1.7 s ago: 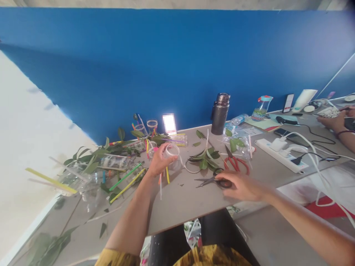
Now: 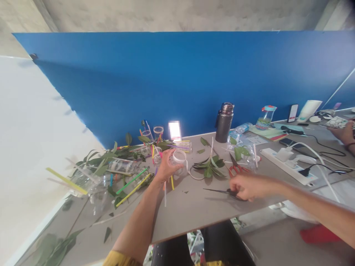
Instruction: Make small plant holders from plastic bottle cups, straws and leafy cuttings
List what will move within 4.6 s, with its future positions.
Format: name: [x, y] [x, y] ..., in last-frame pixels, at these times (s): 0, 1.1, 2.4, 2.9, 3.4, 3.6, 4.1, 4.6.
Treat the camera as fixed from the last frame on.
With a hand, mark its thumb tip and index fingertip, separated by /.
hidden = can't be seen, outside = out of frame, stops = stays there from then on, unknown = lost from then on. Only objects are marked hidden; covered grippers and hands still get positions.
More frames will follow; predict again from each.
clear plastic bottle cup: [179, 161] [173, 155] [179, 161] [178, 161] [175, 160] [170, 157] [173, 155] [169, 151]
black-handled scissors: [227, 192] [195, 155] [228, 156] [227, 160] stops
thin white tape roll: [197, 171] [197, 171] [197, 171] [193, 165] [192, 162] [194, 158] [190, 158] [190, 157]
left hand: [182, 165]/[177, 151] [177, 158]/[174, 148] [176, 156]/[182, 155] [172, 154]/[180, 152] [170, 156]/[178, 151] [166, 153]/[173, 149] [167, 149]/[174, 149] [174, 155]/[172, 146]
right hand: [241, 196]/[235, 194] [204, 159]/[209, 154] [229, 159]/[232, 159] [192, 160]/[189, 156] [189, 159]/[185, 157] [198, 152]/[193, 151] [189, 154]/[191, 157] [187, 153]/[188, 157]

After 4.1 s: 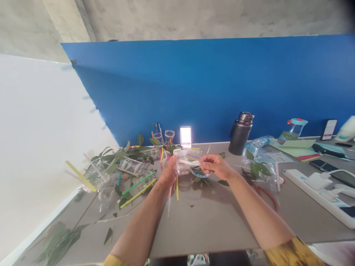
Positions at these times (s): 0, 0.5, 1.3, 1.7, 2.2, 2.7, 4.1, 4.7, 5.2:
clear plastic bottle cup: [182, 162] [179, 158] [181, 158] [181, 158] [180, 157] [183, 156] [186, 151] [188, 155] [189, 156]
left hand: [176, 155]/[183, 156] [183, 163]/[182, 152] [175, 155]/[182, 153] [176, 156]/[183, 152] [182, 161]/[182, 154] [182, 162]/[183, 152] [185, 159]/[181, 152] [181, 160]/[188, 157] [185, 160]/[191, 154]
right hand: [200, 165]/[201, 167] [197, 163]/[198, 166] [197, 162]/[199, 167] [196, 164]/[198, 168] [196, 163]/[198, 168] [195, 161]/[195, 164] [195, 162]/[193, 161] [196, 162]/[195, 163] [197, 162]/[198, 163]

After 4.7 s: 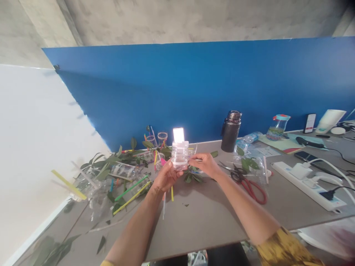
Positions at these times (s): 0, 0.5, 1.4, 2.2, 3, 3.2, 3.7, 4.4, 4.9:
clear plastic bottle cup: [180, 155] [181, 156] [171, 155] [174, 156] [178, 155] [178, 156] [173, 153] [171, 154] [178, 154]
black-handled scissors: [234, 173] [234, 173] [234, 173] [234, 173] [234, 173] [234, 173] [233, 171] [233, 168] [207, 162]
thin white tape roll: [196, 169] [197, 170] hidden hidden hidden hidden [190, 168] [181, 172] [182, 174]
left hand: [173, 161]/[181, 157] [178, 160]/[184, 155] [180, 164]/[175, 152] [173, 168]/[179, 157] [175, 164]/[179, 157] [181, 163]/[180, 156] [178, 160]/[173, 153] [174, 159]/[173, 155] [180, 165]/[172, 150]
right hand: [189, 162]/[188, 163] [190, 162]/[191, 163] [184, 168]/[182, 172] [185, 166]/[183, 169] [187, 164]/[184, 166] [186, 165]/[183, 165] [220, 164]/[217, 166] [243, 172]/[241, 172] [215, 167]/[220, 163]

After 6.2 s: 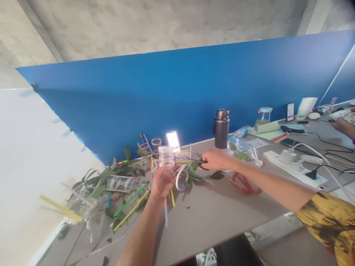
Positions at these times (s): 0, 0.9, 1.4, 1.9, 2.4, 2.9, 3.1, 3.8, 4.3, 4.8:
clear plastic bottle cup: [167, 158] [170, 159] [171, 160] [167, 158] [173, 159] [174, 158] [175, 157] [175, 156] [173, 157] [174, 158]
black-handled scissors: [197, 161] [219, 165] stops
thin white tape roll: [182, 178] [181, 182] [181, 179] [198, 202] [200, 208] stops
left hand: [166, 163]/[171, 160] [166, 163]/[174, 162] [167, 163]/[176, 163] [163, 162]/[173, 163] [166, 163]/[175, 163] [170, 163]/[177, 162] [170, 163]/[175, 161] [176, 167]/[172, 160] [179, 167]/[170, 159] [181, 169]/[169, 162]
right hand: [201, 165]/[210, 167] [180, 169]/[180, 154] [176, 162]/[171, 162] [198, 192]/[197, 191] [184, 160]/[185, 164] [179, 167]/[178, 161] [180, 165]/[179, 160] [180, 165]/[177, 161] [183, 163]/[182, 160] [184, 163]/[181, 164]

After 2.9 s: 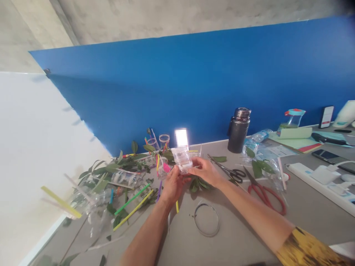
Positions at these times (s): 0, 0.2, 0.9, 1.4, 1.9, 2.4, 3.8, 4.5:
clear plastic bottle cup: [183, 159] [184, 159] [184, 157] [182, 158] [182, 159] [182, 159] [188, 165] [195, 166]
left hand: [178, 165]/[185, 163] [178, 165]/[183, 162] [184, 171]/[180, 162] [187, 171]/[178, 159] [189, 172]/[177, 163] [191, 171]/[177, 163] [178, 170]/[187, 167] [182, 168]/[189, 167]
right hand: [187, 170]/[186, 162] [188, 168]/[188, 161] [188, 168]/[186, 163] [192, 165]/[191, 162] [193, 166]/[189, 166] [194, 167]/[190, 168] [208, 153]/[206, 156] [221, 144]/[221, 145]

